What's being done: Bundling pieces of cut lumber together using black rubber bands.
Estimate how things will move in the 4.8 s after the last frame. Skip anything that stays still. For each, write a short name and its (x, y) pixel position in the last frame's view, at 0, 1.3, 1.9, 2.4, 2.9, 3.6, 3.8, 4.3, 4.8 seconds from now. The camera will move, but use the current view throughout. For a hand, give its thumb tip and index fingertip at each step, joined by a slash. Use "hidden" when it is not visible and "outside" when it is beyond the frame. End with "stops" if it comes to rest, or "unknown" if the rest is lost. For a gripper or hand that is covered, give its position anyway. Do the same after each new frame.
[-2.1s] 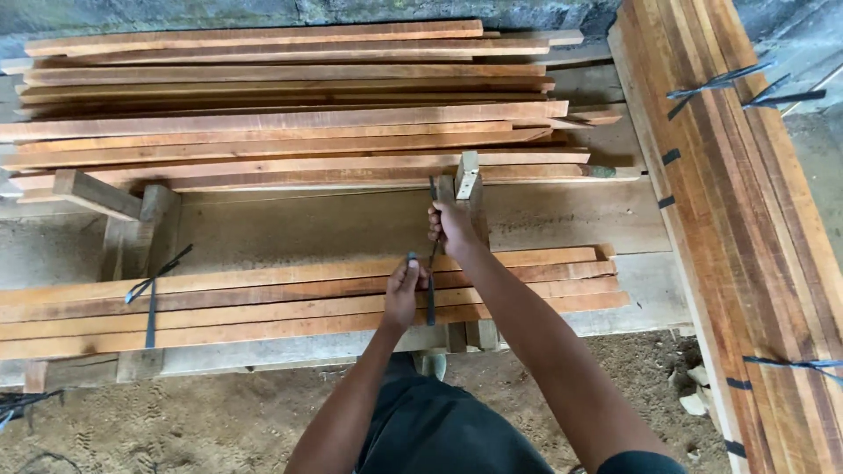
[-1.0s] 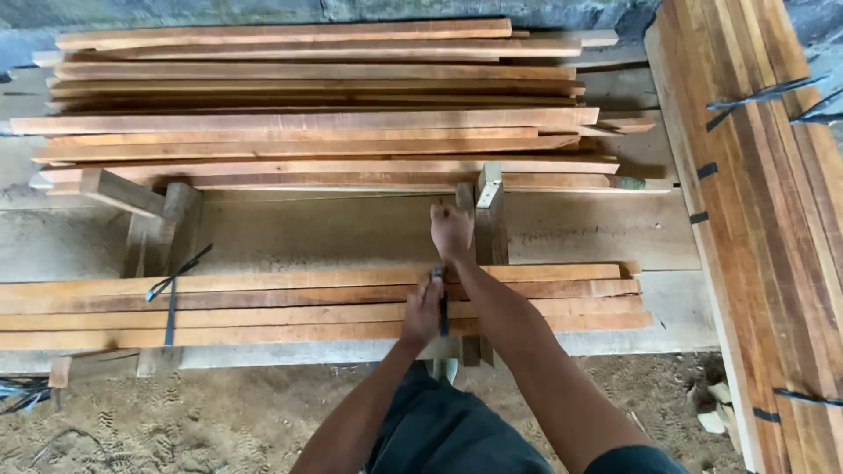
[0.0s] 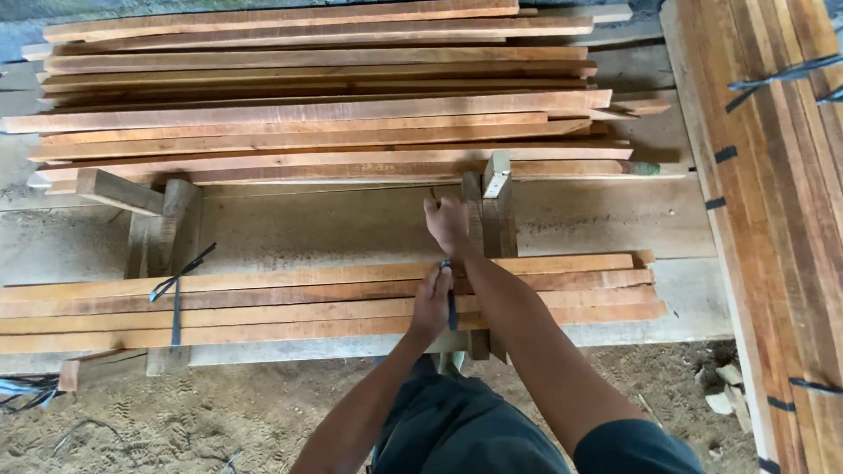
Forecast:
left hand: (446, 266)/(456, 281) (441, 262)/(448, 283) (438, 270)/(445, 293) (440, 262)/(443, 288) (443, 276)/(446, 297) (441, 268)/(449, 289) (441, 269)/(449, 290) (443, 267)/(449, 286) (445, 231)/(444, 247)
right hand: (432, 199)/(439, 219) (437, 196)/(443, 215) (421, 212)/(430, 228) (432, 205)/(439, 220) (417, 215)/(432, 230) (427, 206)/(440, 216) (421, 210)/(436, 223) (419, 204)/(430, 221) (494, 234)/(491, 246)

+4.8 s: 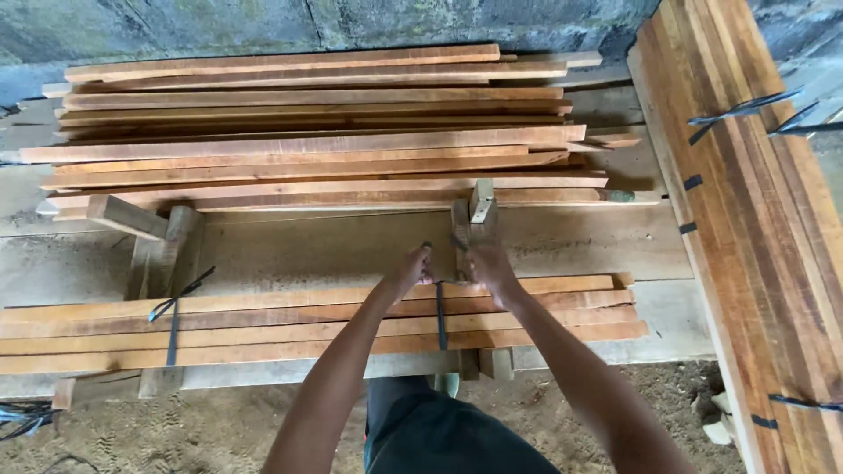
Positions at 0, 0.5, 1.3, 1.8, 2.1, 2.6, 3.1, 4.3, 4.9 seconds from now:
left hand: (429, 247)/(429, 262) (423, 248)/(426, 256) (435, 268)/(436, 283) (439, 265)/(438, 278) (440, 267)/(440, 279) (444, 279)/(431, 287) (449, 275)/(441, 269) (443, 282)/(423, 277) (442, 282)/(425, 279)
right hand: (476, 249)/(473, 261) (450, 301)/(441, 289) (454, 305)/(440, 284) (475, 289)/(464, 288) (487, 276)/(479, 274) (439, 261)/(431, 252) (434, 236)/(434, 236) (449, 281)/(445, 275) (447, 279)/(442, 275)

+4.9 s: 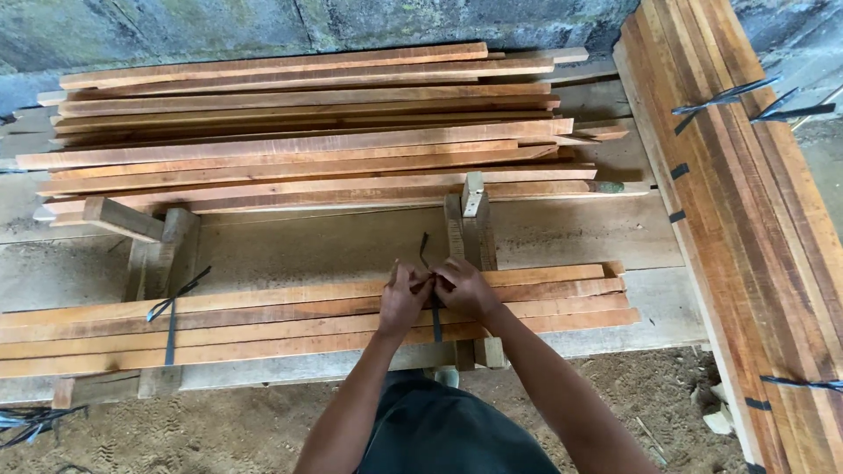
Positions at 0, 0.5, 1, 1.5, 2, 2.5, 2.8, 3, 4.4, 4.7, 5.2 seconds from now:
left hand: (433, 280)/(416, 277) (431, 275)/(408, 276) (427, 278)/(420, 274) (429, 280)/(424, 274) (432, 277)/(424, 282) (430, 282)/(423, 288) (435, 281)/(422, 285) (428, 282)/(423, 280) (427, 278)/(424, 296) (425, 279)/(423, 298) (413, 291)/(414, 288)
right hand: (437, 276)/(431, 272) (436, 273)/(431, 269) (431, 266)/(431, 268) (432, 269)/(433, 259) (437, 272)/(434, 256) (435, 262)/(438, 260) (432, 262)/(438, 262) (434, 255)/(439, 259) (425, 238)/(429, 249) (429, 244)/(431, 255) (432, 234)/(443, 234)

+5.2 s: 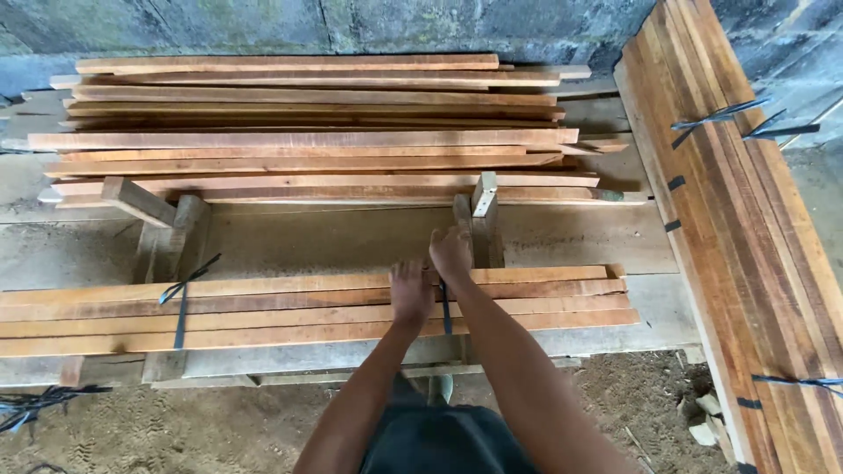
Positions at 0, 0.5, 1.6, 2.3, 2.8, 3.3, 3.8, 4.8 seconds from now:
bundle of reddish wooden slats: (308, 308) (308, 308) (313, 303) (316, 287) (320, 253) stops
black rubber band: (445, 295) hidden (436, 275) (429, 278) (425, 280) (417, 278) (448, 243) (450, 238)
left hand: (426, 283)/(427, 280) (413, 280)/(403, 262) (241, 333)/(254, 289) (231, 312)/(260, 270) (232, 272)/(232, 232) (236, 265)/(227, 229) (240, 266)/(231, 236) (287, 265)/(267, 234)
right hand: (442, 230)/(452, 231) (423, 239)/(433, 239) (435, 331)/(419, 278) (454, 307)/(432, 263) (434, 257)/(439, 222) (406, 259)/(429, 220) (392, 262)/(395, 228) (387, 259)/(393, 226)

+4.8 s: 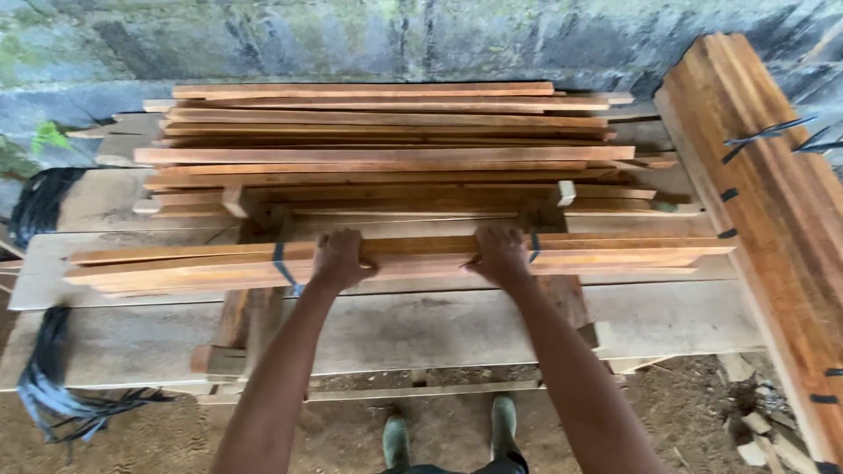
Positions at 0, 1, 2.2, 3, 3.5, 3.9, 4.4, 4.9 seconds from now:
black rubber band: (535, 248) (526, 262) (529, 263) (515, 281) (509, 281) (504, 282) (499, 286) (506, 244)
left hand: (377, 272)/(358, 244) (469, 273)/(453, 243) (470, 276)/(458, 246) (431, 274)/(431, 243) (348, 278)/(328, 247) (349, 278)/(328, 246) (350, 276)/(332, 244) (278, 270)/(268, 243)
right hand: (469, 269)/(478, 237) (626, 270)/(635, 247) (622, 270)/(625, 245) (477, 275)/(493, 249) (481, 272)/(497, 244) (483, 273)/(501, 247) (473, 275)/(489, 247) (311, 271)/(332, 238)

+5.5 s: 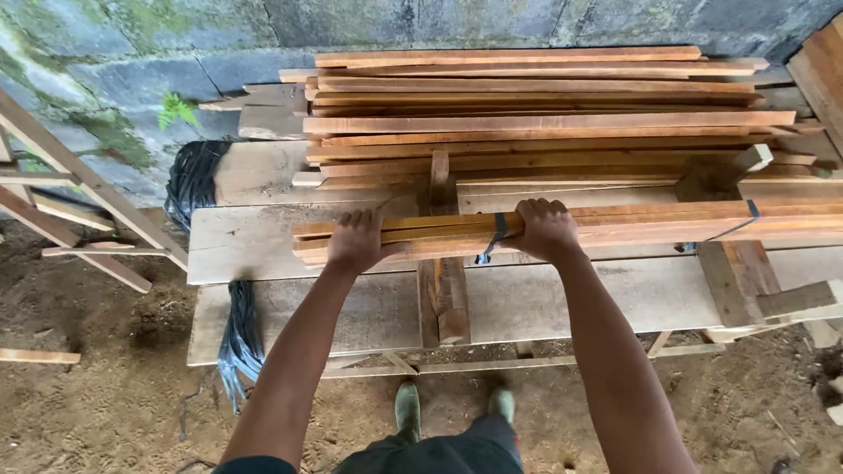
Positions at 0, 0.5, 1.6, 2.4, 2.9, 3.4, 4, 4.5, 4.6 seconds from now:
black rubber band: (748, 219) (745, 221) (724, 212) (717, 214) (720, 206) (727, 207) (735, 203) (759, 211) (757, 212)
left hand: (409, 246)/(375, 222) (405, 254)/(377, 221) (281, 222)/(294, 219) (285, 227)/(301, 222) (281, 228)/(298, 225) (283, 237)/(292, 238) (323, 211)/(329, 215) (465, 245)/(442, 216) (483, 251)/(463, 219)
right hand: (505, 245)/(523, 218) (498, 248)/(518, 220) (358, 253)/(390, 224) (356, 249)/(383, 221) (354, 245)/(384, 217) (350, 248)/(383, 218) (380, 244)/(401, 213) (522, 243)/(539, 214) (550, 245)/(567, 214)

